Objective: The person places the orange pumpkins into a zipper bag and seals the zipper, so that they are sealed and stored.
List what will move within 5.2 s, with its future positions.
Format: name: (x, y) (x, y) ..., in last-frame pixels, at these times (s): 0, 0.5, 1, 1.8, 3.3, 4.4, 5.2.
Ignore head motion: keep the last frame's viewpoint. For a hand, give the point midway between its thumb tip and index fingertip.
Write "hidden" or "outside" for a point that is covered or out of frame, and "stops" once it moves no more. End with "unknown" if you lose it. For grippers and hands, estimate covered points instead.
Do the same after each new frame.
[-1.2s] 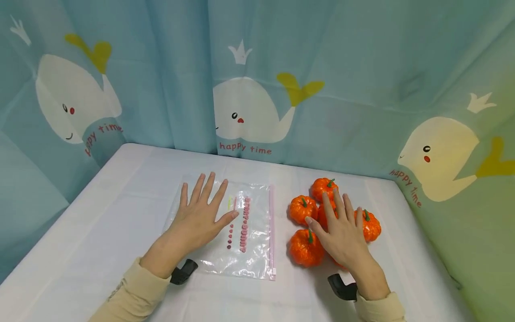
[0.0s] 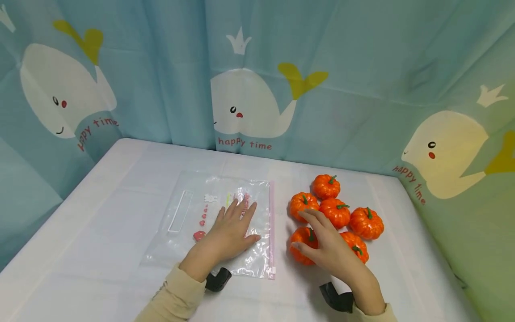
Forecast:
clear zipper bag: (213, 224) (210, 226) (205, 231) (204, 231) (200, 226) (199, 223) (202, 219)
small orange pumpkin: (304, 246) (304, 246) (302, 241) (298, 240) (277, 225) (269, 222) (269, 223)
left hand: (256, 220) (259, 240) (264, 241) (259, 243) (251, 231) (250, 229) (254, 226)
right hand: (296, 229) (293, 239) (294, 239) (294, 240) (272, 227) stops

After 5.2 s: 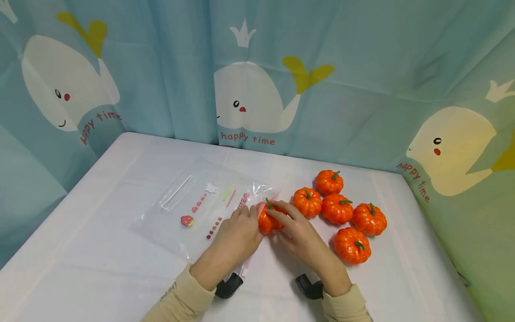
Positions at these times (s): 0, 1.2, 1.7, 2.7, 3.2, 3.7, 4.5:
small orange pumpkin: (271, 217) (270, 217) (269, 217) (262, 210) (261, 210) (259, 205) (259, 204)

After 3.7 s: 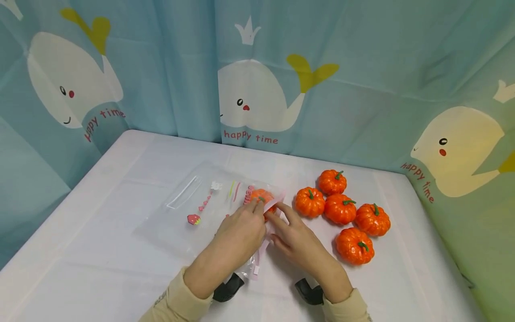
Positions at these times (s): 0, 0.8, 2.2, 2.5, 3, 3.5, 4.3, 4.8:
clear zipper bag: (211, 213) (214, 210) (226, 194) (226, 191) (223, 190) stops
small orange pumpkin: (262, 204) (262, 203) (265, 206) (264, 205) (258, 204) (259, 203) (255, 194) (252, 190)
small orange pumpkin: (309, 202) (309, 202) (304, 206) (303, 205) (302, 208) (281, 224) (262, 225) (264, 220)
left hand: (261, 215) (260, 209) (256, 208) (253, 206) (242, 206) (246, 205) (247, 206) (250, 208)
right hand: (268, 227) (268, 227) (299, 210) (299, 209) (301, 213) (278, 230) (259, 234) (264, 229)

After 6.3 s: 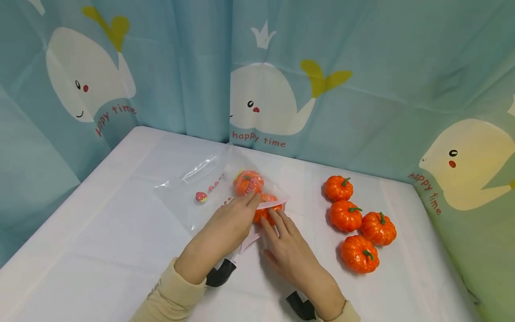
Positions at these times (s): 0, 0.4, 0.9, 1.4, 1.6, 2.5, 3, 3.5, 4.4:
right hand: (264, 237) (264, 240) (262, 236) (258, 245) (258, 245) (261, 241) (273, 247) (309, 232) (343, 242)

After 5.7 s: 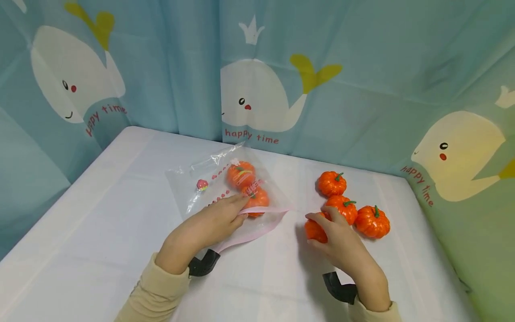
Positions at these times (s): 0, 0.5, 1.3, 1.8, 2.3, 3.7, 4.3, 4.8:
small orange pumpkin: (241, 175) (241, 175) (241, 175) (241, 175) (237, 174) (234, 168) (225, 161) (220, 162)
small orange pumpkin: (254, 202) (254, 202) (254, 202) (254, 202) (252, 197) (247, 190) (242, 183) (240, 181)
small orange pumpkin: (321, 228) (304, 229) (283, 239) (261, 235) (259, 228) (258, 221) (258, 207) (261, 201)
right hand: (308, 230) (296, 229) (276, 243) (254, 239) (253, 236) (253, 244) (252, 235) (256, 231)

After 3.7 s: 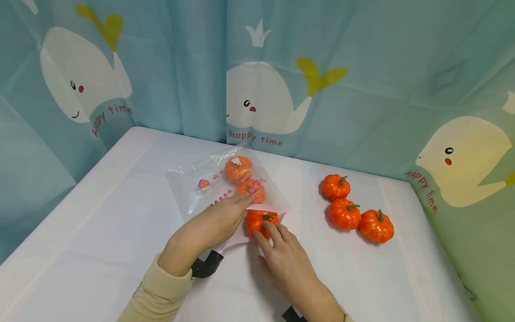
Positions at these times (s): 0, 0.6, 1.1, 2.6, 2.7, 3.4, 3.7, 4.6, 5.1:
small orange pumpkin: (238, 170) (230, 163) stops
small orange pumpkin: (251, 192) (246, 185) stops
small orange pumpkin: (262, 224) (262, 209) (265, 203) stops
small orange pumpkin: (344, 215) (344, 215) (344, 215) (345, 213) (344, 213) (340, 215) (333, 215) (308, 219) (287, 227)
left hand: (249, 207) (252, 212) (256, 212) (255, 223) (250, 226) (246, 224) (252, 220) (257, 217) (257, 221)
right hand: (257, 246) (255, 237) (260, 234) (339, 213) (340, 214) (338, 216) (331, 216) (305, 221) (284, 230)

